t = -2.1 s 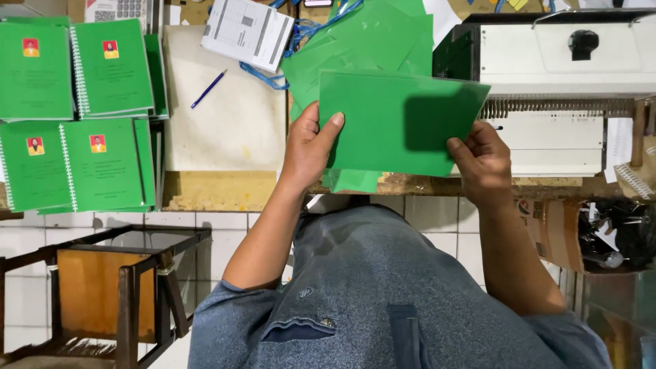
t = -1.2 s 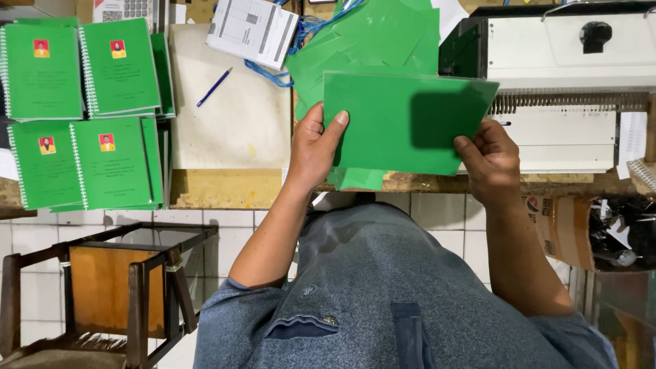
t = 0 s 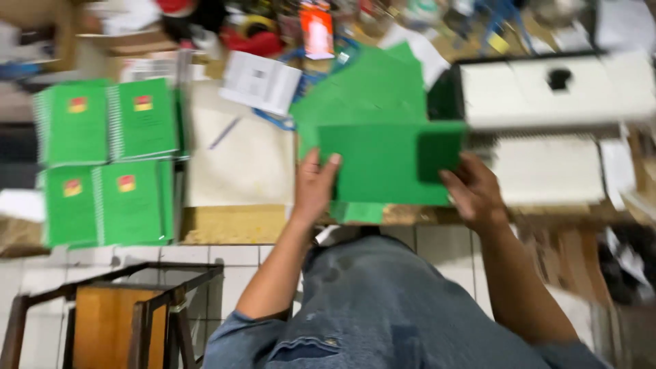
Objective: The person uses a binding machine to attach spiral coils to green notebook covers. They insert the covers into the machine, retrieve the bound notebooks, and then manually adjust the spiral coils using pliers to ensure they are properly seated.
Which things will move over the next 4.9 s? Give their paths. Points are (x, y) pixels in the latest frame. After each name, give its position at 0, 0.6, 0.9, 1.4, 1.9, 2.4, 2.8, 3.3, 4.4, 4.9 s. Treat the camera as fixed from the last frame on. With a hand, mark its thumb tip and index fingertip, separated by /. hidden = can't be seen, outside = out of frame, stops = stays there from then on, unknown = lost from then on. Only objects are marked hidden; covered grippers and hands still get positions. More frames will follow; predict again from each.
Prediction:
green notebook cover: (390, 164) (398, 160) (391, 163) (390, 159) (404, 162) (401, 175) (421, 175) (413, 169) (474, 144) (482, 142)
left hand: (335, 156)/(337, 146) (334, 163)/(337, 149) (328, 167)/(328, 152) (326, 170)/(328, 156) (341, 170)/(343, 164) (352, 171)/(354, 159) (373, 174)/(377, 163) (371, 168)/(377, 160) unknown
right hand: (444, 177)/(444, 166) (441, 184)/(442, 175) (426, 181)/(424, 181) (433, 179)/(431, 167) (448, 183)/(449, 180) (447, 194)/(446, 189) (466, 198)/(463, 189) (463, 190)/(454, 180) (516, 175)/(512, 169) (516, 175)/(515, 175)

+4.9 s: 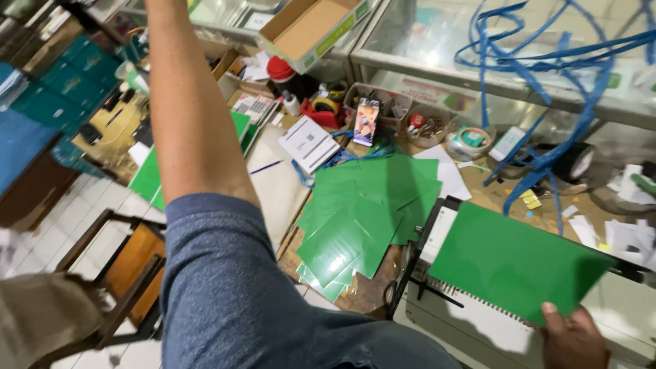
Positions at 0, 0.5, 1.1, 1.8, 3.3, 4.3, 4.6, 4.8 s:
green notebook cover: (516, 264) (488, 270) (474, 268) (470, 272) (475, 296) (476, 301) stops
right hand: (548, 310)/(549, 311) (530, 311)/(522, 299) (520, 306)/(509, 293) (514, 309)/(504, 297) (511, 327)/(513, 326) (513, 323)/(521, 324) (512, 318)/(517, 318) (512, 317)/(516, 318)

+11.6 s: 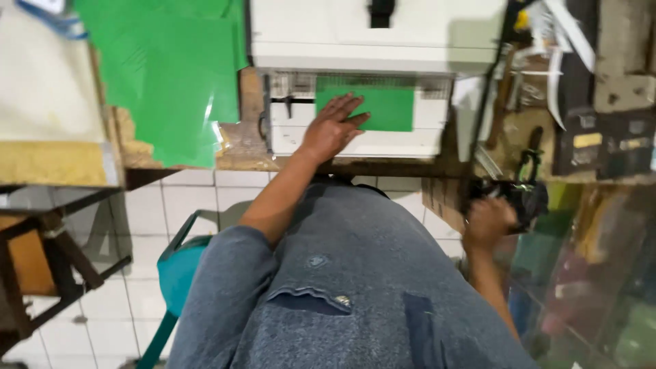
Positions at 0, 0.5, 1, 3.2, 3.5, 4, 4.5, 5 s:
green notebook cover: (365, 107) (370, 105) (360, 103) (504, 206) (628, 225) outside (480, 174) outside
white punched pages: hidden hidden hidden hidden hidden (570, 212) (498, 184) (475, 11)
black binding machine lever: (486, 113) (540, 8) outside stops
left hand: (365, 133)/(371, 118) (361, 126)/(369, 112) (357, 135)/(364, 120) (398, 162)/(411, 154) (425, 148)/(448, 140) (558, 105)/(563, 98) (407, 142)/(391, 126) (304, 2)/outside
right hand: (481, 208)/(486, 204) outside/(638, 194) unknown

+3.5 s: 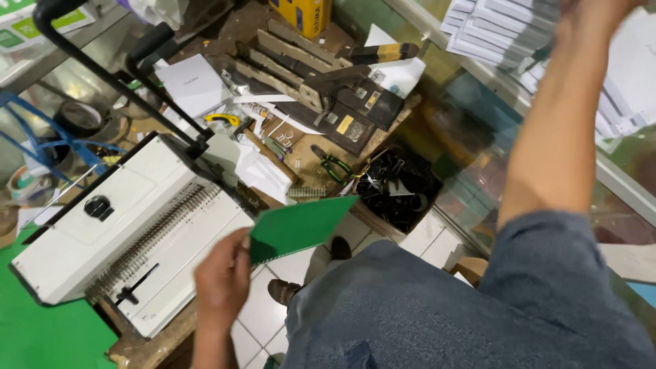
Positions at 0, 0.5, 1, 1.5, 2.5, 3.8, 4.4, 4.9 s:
green notebook cover: (299, 228) (337, 162) (281, 231) (64, 269) (103, 277) (136, 288) (167, 271) (167, 271)
white punched pages: hidden (405, 146) (341, 188) (167, 175) (208, 201) hidden hidden hidden
white wire binding coil: (308, 192) hidden hidden hidden hidden (306, 165) (261, 256) (250, 245)
left hand: (247, 246)/(251, 229) (266, 156)/(267, 148) (253, 240)/(245, 234) (86, 271)/(56, 263) (136, 276)/(122, 270) (204, 282)/(183, 280) (262, 266)/(252, 261) (249, 257)/(242, 251)
right hand: outside (401, 140)/(390, 125) (332, 177)/(318, 174) (172, 183)/(149, 176) (208, 210)/(197, 196) (317, 169)/(320, 155) (283, 249)/(272, 232) (269, 228)/(265, 220)

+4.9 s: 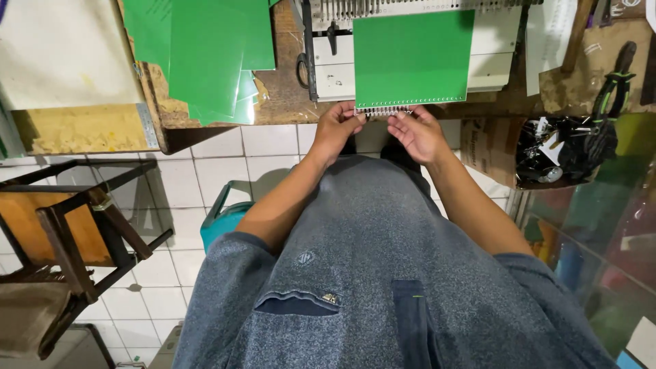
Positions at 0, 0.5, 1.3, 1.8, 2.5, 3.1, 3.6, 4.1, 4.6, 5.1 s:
left hand: (364, 116)/(359, 106) (364, 116)/(358, 105) (364, 113)/(358, 103) (362, 113)/(357, 100) (361, 112)/(356, 103) (362, 111)/(355, 101) (363, 102)/(352, 101) (371, 103)/(354, 98) (372, 103)/(363, 103) (378, 105)/(376, 108)
right hand: (401, 115)/(405, 105) (402, 112)/(405, 105) (404, 111)/(407, 104) (403, 108)/(405, 102) (401, 109)/(402, 100) (401, 110)/(402, 100) (394, 102)/(397, 99) (389, 104)/(395, 107) (381, 102)/(386, 115) (384, 103)/(388, 111)

